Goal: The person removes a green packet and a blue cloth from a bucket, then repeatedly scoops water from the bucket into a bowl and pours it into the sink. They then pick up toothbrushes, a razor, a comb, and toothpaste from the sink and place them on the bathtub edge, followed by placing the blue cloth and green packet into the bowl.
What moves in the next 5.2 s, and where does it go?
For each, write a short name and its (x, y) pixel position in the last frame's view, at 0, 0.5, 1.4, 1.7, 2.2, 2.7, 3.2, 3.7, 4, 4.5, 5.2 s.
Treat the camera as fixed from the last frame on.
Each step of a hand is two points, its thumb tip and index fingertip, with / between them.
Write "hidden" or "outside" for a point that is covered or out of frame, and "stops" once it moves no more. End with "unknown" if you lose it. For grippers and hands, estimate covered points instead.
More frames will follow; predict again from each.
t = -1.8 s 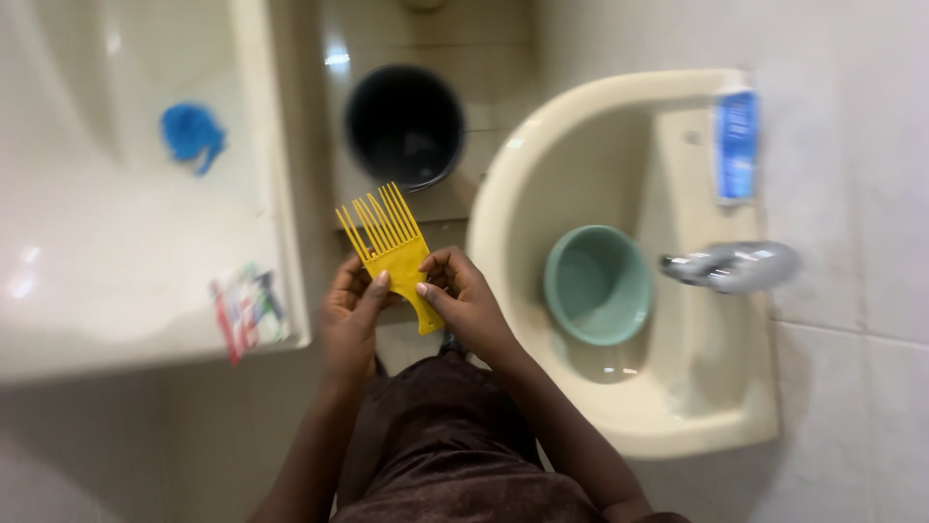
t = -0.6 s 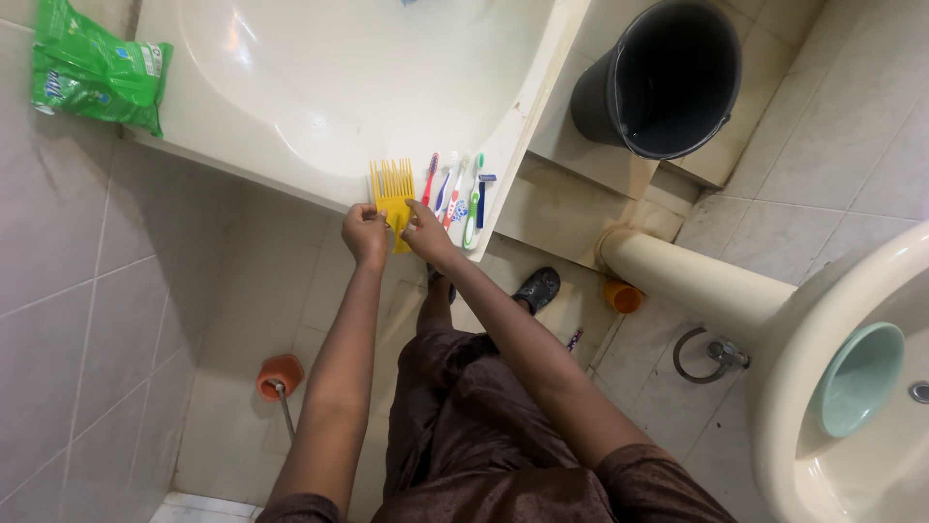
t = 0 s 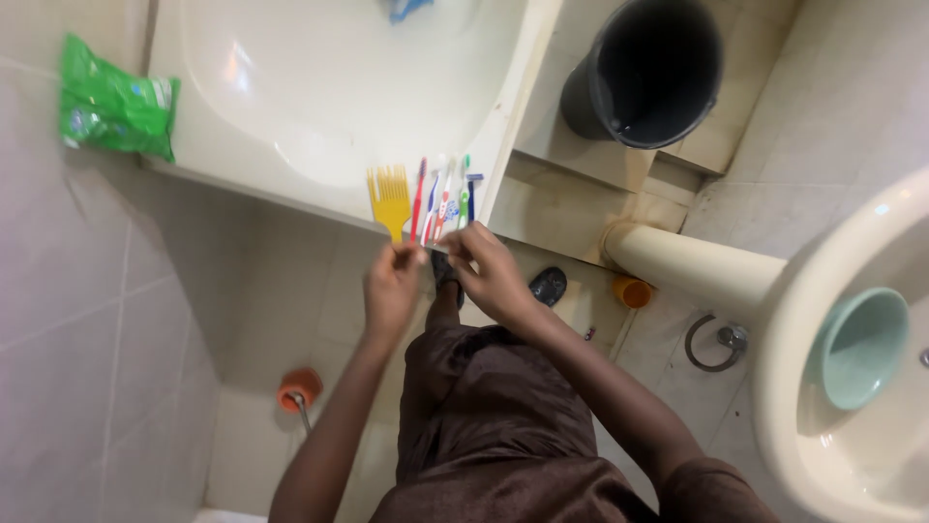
blue toothpaste tube: outside outside outside outside outside outside outside (613, 324) (442, 246) (374, 184) (375, 184)
left hand: (420, 257)/(417, 255) (711, 386)/(711, 376) outside outside outside outside outside (575, 316)/(563, 282) (428, 248)/(421, 233) (375, 195)/(373, 188) (378, 192)/(373, 192)
right hand: (453, 260)/(446, 246) (754, 416)/(763, 399) outside outside outside outside outside (640, 356)/(630, 329) (458, 253)/(457, 236) (385, 206)/(386, 180) (404, 207)/(401, 190)

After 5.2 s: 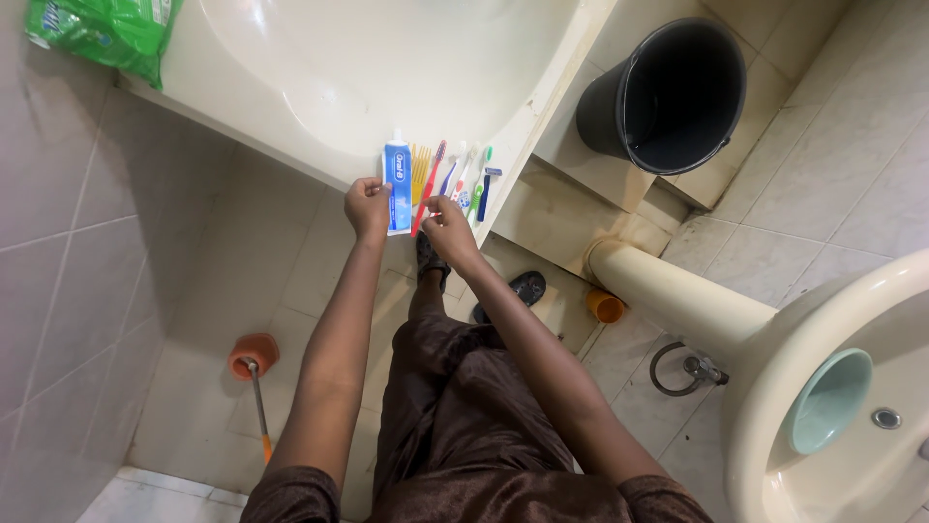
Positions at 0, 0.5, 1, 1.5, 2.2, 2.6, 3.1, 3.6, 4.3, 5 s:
blue toothpaste tube: (396, 186) (398, 190) (447, 266) stops
blue cloth: outside outside outside outside outside outside (484, 1) outside (555, 169) (904, 445)
left hand: (387, 186)/(381, 184) (389, 188)/(383, 187) (406, 207)/(400, 205) (490, 286)/(484, 275) (535, 138)/(525, 131) (504, 71)/(487, 54) (476, 48)/(466, 28) (489, 35)/(472, 9) (529, 249)/(530, 216) (787, 472)/(819, 441)
right hand: (423, 217)/(421, 197) (421, 221)/(422, 204) (443, 236)/(442, 222) (502, 292)/(500, 278) (563, 143)/(560, 131) (537, 57)/(530, 40) (504, 31)/(502, 30) (467, 5)/outside (552, 226)/(546, 196) (809, 479)/(853, 444)

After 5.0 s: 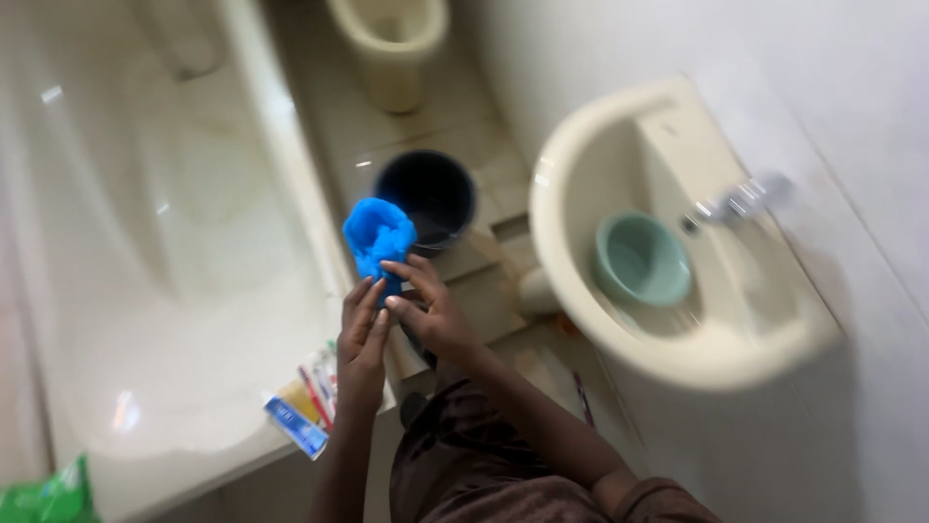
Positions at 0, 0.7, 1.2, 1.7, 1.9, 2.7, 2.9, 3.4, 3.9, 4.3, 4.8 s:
blue cloth: (379, 241) (656, 216) (652, 219) (638, 237) (646, 228) (630, 230) stops
chrome tap lever: (755, 196) (755, 196) (755, 196) (755, 196) (755, 196) (705, 224) (764, 199) stops
left hand: (383, 310)/(384, 278) (616, 286)/(625, 255) (639, 258)/(646, 241) (621, 271)/(625, 268) (634, 257)/(632, 254) (786, 223)/(793, 206) (727, 234)/(729, 218) (509, 305)/(505, 296) outside/(218, 522) outside (84, 502)/(56, 516)
right hand: (392, 299)/(385, 262) (637, 276)/(644, 239) (650, 259)/(647, 228) (630, 285)/(619, 272) (647, 271)/(639, 254) (762, 257)/(749, 236) (723, 260)/(716, 247) (521, 308)/(510, 296) (238, 508)/(224, 514) (106, 522)/outside (101, 476)/(74, 470)

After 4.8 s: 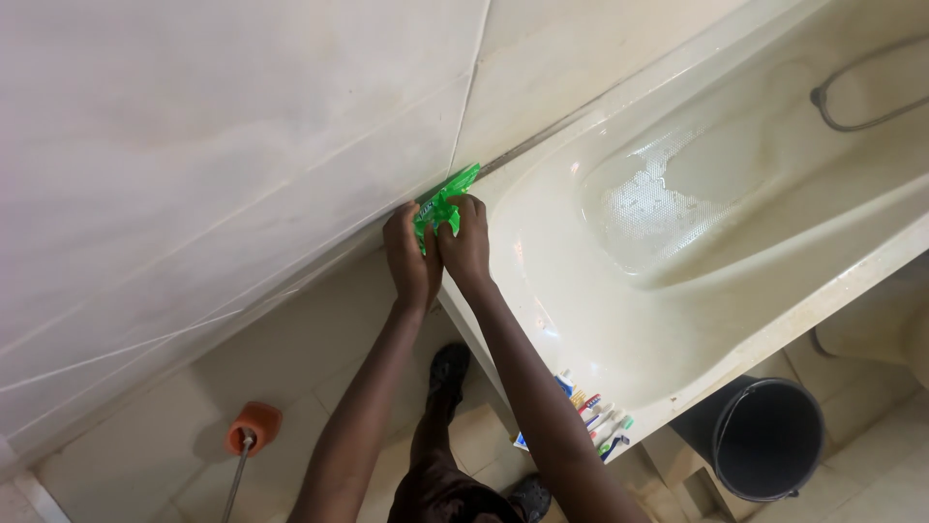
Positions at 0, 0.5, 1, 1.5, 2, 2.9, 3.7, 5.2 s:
green detergent packet: (443, 206) (453, 236) outside outside outside outside outside outside
left hand: (428, 226)/(416, 206) (442, 274)/(446, 263) outside outside outside outside outside outside
right hand: (446, 224)/(452, 198) (472, 279)/(482, 253) (547, 503)/(534, 477) outside outside outside outside outside

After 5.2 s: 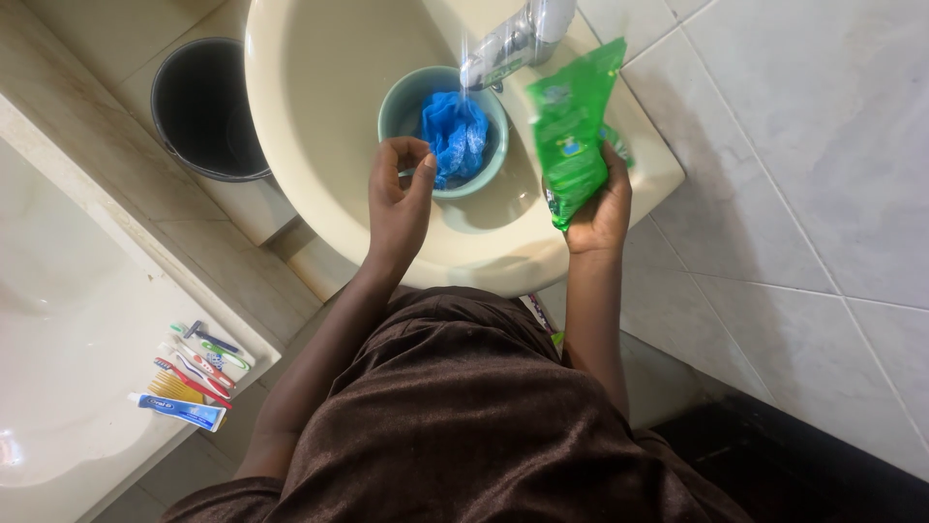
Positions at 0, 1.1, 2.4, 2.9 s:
green detergent packet: (573, 131) (571, 118) (614, 83) (611, 89)
chrome tap lever: (552, 19) (552, 19) (552, 19) (530, 61)
left hand: (430, 160)/(424, 152) (427, 110)/(424, 101) (453, 93)/(452, 85) (531, 90)/(541, 47)
right hand: (609, 145)/(589, 135) (628, 135)/(623, 113) (638, 99)/(576, 78) (633, 98)/(571, 68)

